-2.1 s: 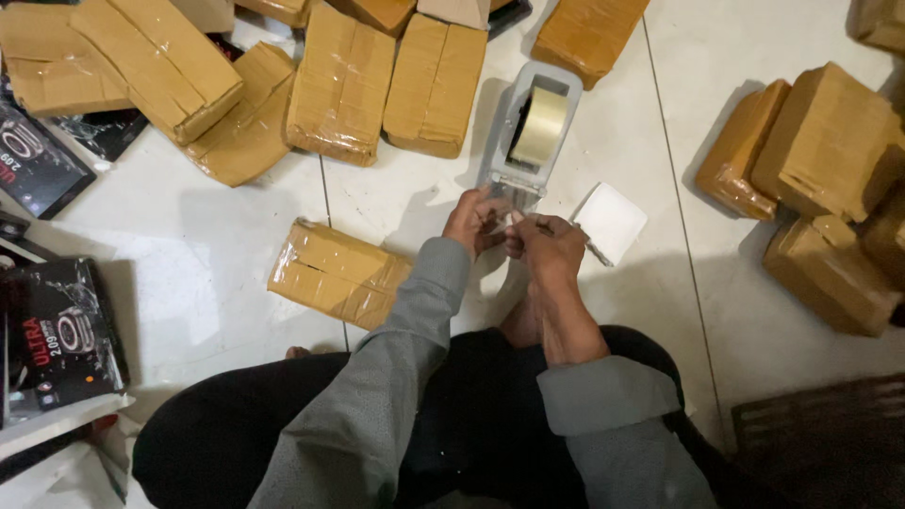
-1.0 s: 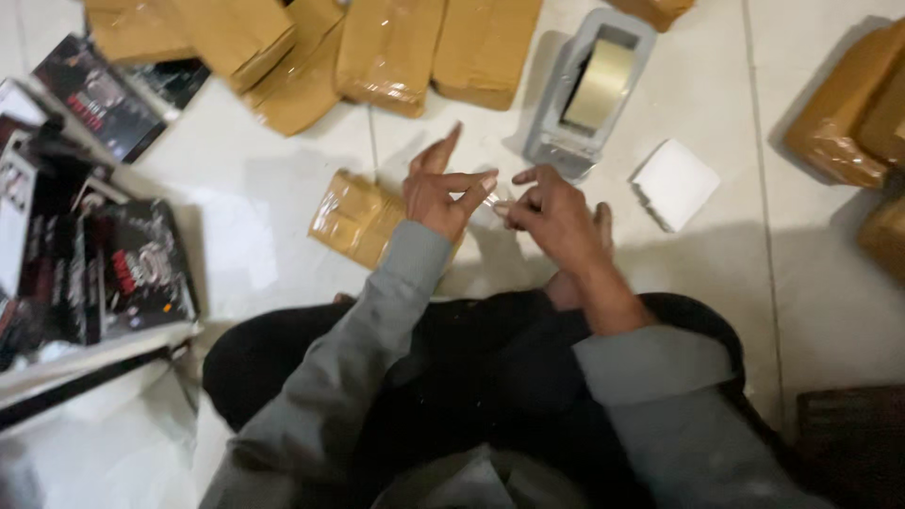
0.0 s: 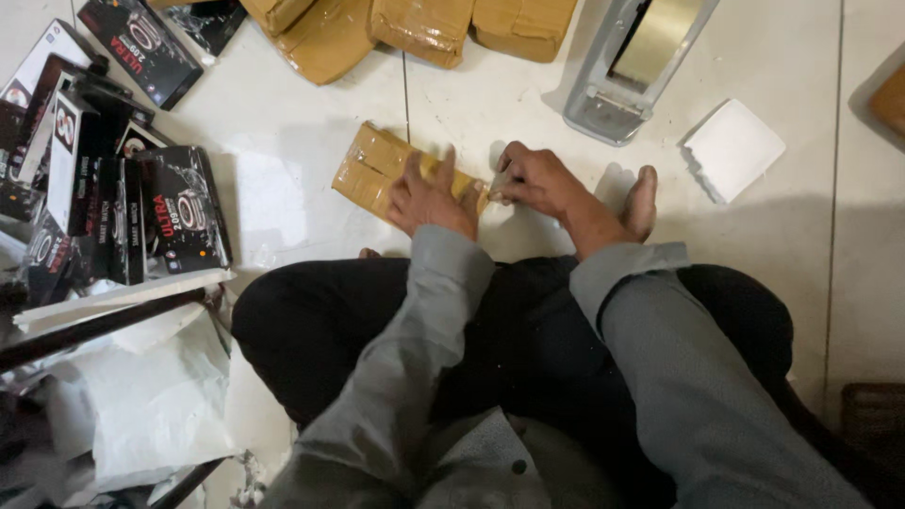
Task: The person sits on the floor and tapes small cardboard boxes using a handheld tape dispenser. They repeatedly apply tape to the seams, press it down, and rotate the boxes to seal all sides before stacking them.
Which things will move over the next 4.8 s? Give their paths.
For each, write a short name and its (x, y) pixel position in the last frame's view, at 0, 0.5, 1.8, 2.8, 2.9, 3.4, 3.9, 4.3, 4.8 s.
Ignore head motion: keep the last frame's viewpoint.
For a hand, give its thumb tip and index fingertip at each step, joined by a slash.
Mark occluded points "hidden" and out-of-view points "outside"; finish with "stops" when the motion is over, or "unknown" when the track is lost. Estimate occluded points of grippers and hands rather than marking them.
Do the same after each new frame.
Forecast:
left hand: (479, 190)/(456, 158) (467, 172)/(457, 174) (454, 146)/(443, 150) (457, 140)/(447, 145) (456, 141)/(446, 147) (453, 139)/(445, 150) (448, 137)/(438, 132) (432, 135)/(420, 126) (432, 145)/(425, 133)
right hand: (502, 192)/(507, 172) (501, 199)/(502, 175) (482, 203)/(499, 181) (469, 198)/(520, 151) (470, 198)/(515, 151) (480, 175)/(486, 159) (482, 164)/(477, 152) (474, 166)/(467, 153) (499, 158)/(493, 150)

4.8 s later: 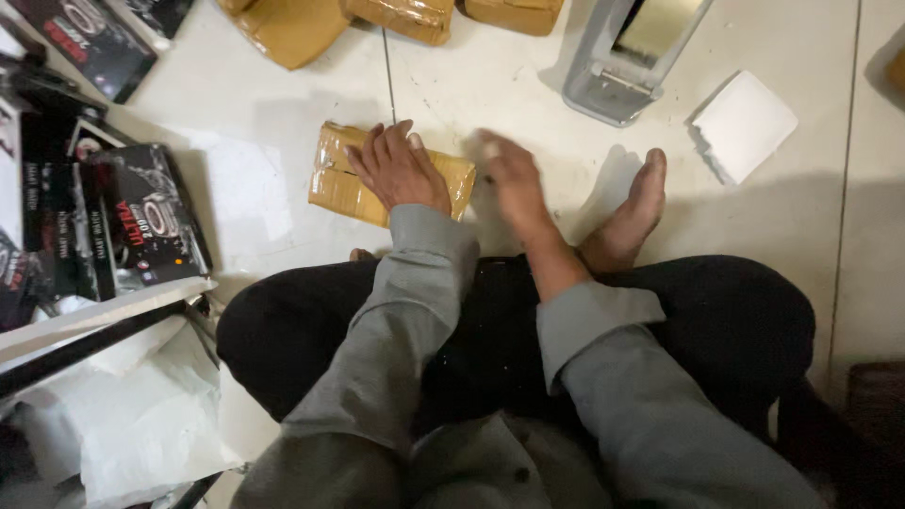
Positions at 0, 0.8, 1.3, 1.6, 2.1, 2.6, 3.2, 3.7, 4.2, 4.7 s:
small brown taped cardboard box: (390, 177) (504, 149) (499, 411) outside outside outside (465, 455) (510, 458) (504, 433) (491, 419)
left hand: (418, 139)/(409, 126) (560, 148)/(436, 48) (462, 446)/(436, 392) (456, 500)/(438, 479) outside outside/(441, 502) (486, 497)/(419, 404) (534, 480)/(463, 410) (509, 455)/(441, 326) (489, 377)/(474, 322)
right hand: (492, 149)/(484, 139) (489, 250)/(571, 155) (497, 428)/(532, 340) outside outside outside/(489, 497) (523, 427)/(495, 371) outside/(607, 439) (590, 412)/(605, 345) (513, 370)/(508, 333)

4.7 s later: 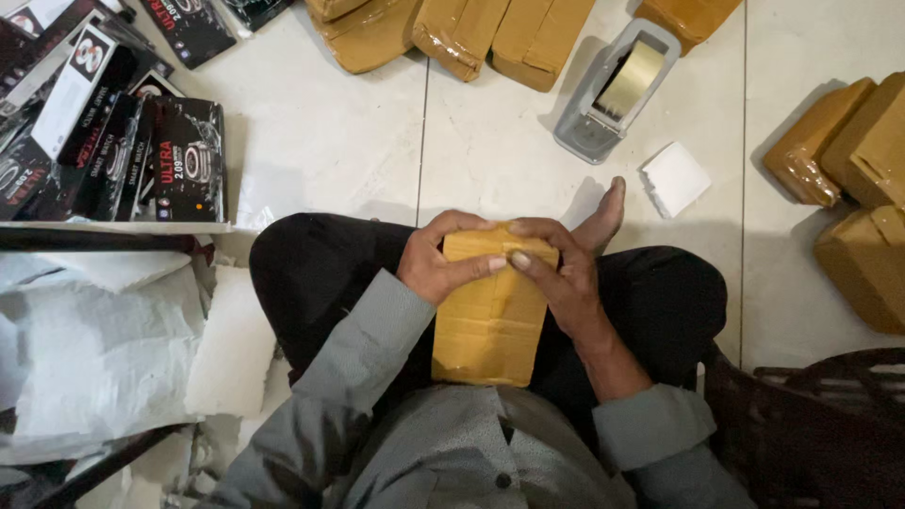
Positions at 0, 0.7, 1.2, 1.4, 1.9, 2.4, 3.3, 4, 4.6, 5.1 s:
small brown taped cardboard box: (492, 305) (512, 272) (517, 267) (513, 263) (482, 243) (487, 283) (530, 283) (530, 271) (480, 267) (474, 270)
left hand: (499, 263)/(488, 232) (509, 312)/(485, 240) (521, 300)/(487, 234) (523, 293)/(487, 227) (452, 186)/(423, 170) (454, 206)/(460, 193) (526, 284)/(490, 237) (534, 262)/(508, 241) (514, 306)/(482, 216) (497, 317)/(470, 219)
right hand: (518, 256)/(515, 234) (526, 306)/(574, 202) (548, 263)/(569, 211) (572, 257)/(569, 207) (519, 297)/(524, 252) (594, 259)/(537, 251) (576, 288)/(553, 245) (582, 265)/(553, 238) (546, 257)/(501, 221) (512, 319)/(496, 235)

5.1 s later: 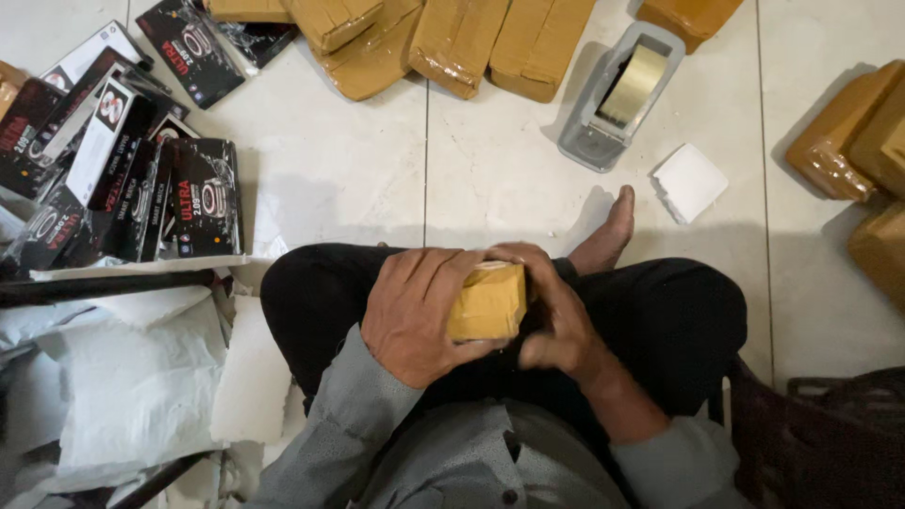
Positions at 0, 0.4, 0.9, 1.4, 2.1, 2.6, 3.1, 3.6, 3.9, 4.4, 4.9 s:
small brown taped cardboard box: (478, 301) (437, 279) (500, 299) (485, 319) (500, 256) (499, 193) (498, 208) (493, 194) (500, 182) (491, 187) (473, 191)
left hand: (504, 346)/(471, 250) (458, 316)/(401, 228) (517, 369)/(471, 265) (491, 388)/(466, 266) (488, 203)/(471, 160) (505, 130)/(485, 104) (483, 128)/(455, 134) (478, 137)/(447, 132) (490, 127)/(472, 110) (526, 142)/(503, 84) (597, 187)/(597, 142)
right hand: (516, 353)/(500, 263) (460, 376)/(477, 302) (542, 309)/(545, 217) (560, 333)/(552, 209) (520, 229)/(549, 160) (512, 142)/(530, 113) (518, 215)/(575, 187) (521, 201)/(546, 179) (508, 199)/(517, 184) (638, 117)/(651, 127) (620, 111)/(622, 122)

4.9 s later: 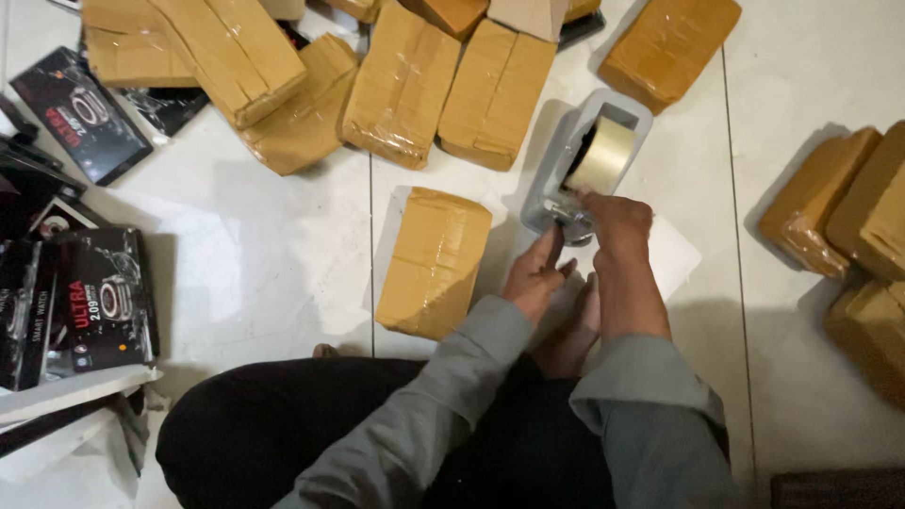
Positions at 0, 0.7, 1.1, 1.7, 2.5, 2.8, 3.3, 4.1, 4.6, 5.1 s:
small brown taped cardboard box: (434, 263) (434, 263) (434, 263) (434, 263) (434, 263) (417, 271) (427, 273) (477, 384) (490, 473) (492, 479)
strip of clear tape: hidden (569, 241) (553, 248) (493, 233) (407, 213) (395, 205) (409, 208) hidden hidden hidden
left hand: (563, 274)/(560, 220) (533, 234)/(563, 228) (544, 215)/(562, 224) (560, 247)/(545, 244) (381, 211)/(377, 206) (371, 205)/(366, 199) (385, 209)/(362, 195) (448, 394)/(421, 324) outside/(426, 484) outside/(445, 479)
right hand: (584, 189)/(587, 199) (581, 240)/(581, 241) (557, 264)/(562, 262) (544, 264)/(545, 268) (430, 201)/(401, 158) (414, 205)/(388, 153) (431, 211)/(421, 160) (558, 380)/(502, 318) outside/(493, 477) outside/(495, 472)

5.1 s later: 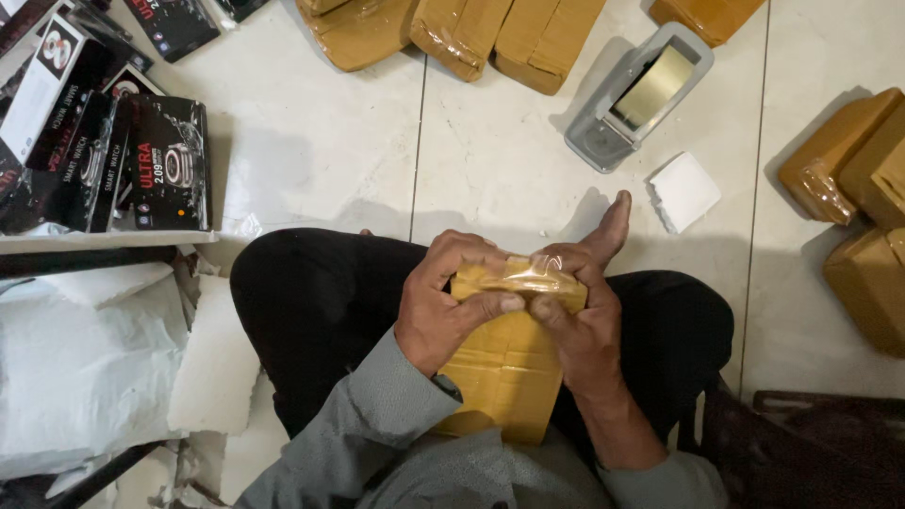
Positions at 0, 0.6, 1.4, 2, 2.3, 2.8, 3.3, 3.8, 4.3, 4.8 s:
small brown taped cardboard box: (509, 346) (507, 350) (531, 360) (545, 347) (544, 345) (527, 351) (501, 322) (522, 244) (475, 190) (484, 192)
left hand: (519, 303)/(500, 264) (517, 294)/(499, 288) (534, 318)/(509, 220) (513, 327)/(527, 271) (561, 416)/(550, 315) (552, 407)/(541, 335) (505, 368)/(479, 283) (448, 234)/(418, 194) (369, 139)/(369, 152) (422, 156)/(414, 147)
right hand: (532, 299)/(540, 269) (552, 291)/(549, 287) (618, 328)/(583, 287) (630, 309)/(602, 275) (543, 392)/(558, 285) (490, 420)/(553, 252) (501, 411)/(515, 319) (517, 253)/(512, 235) (582, 229)/(591, 198) (542, 235)/(542, 218)

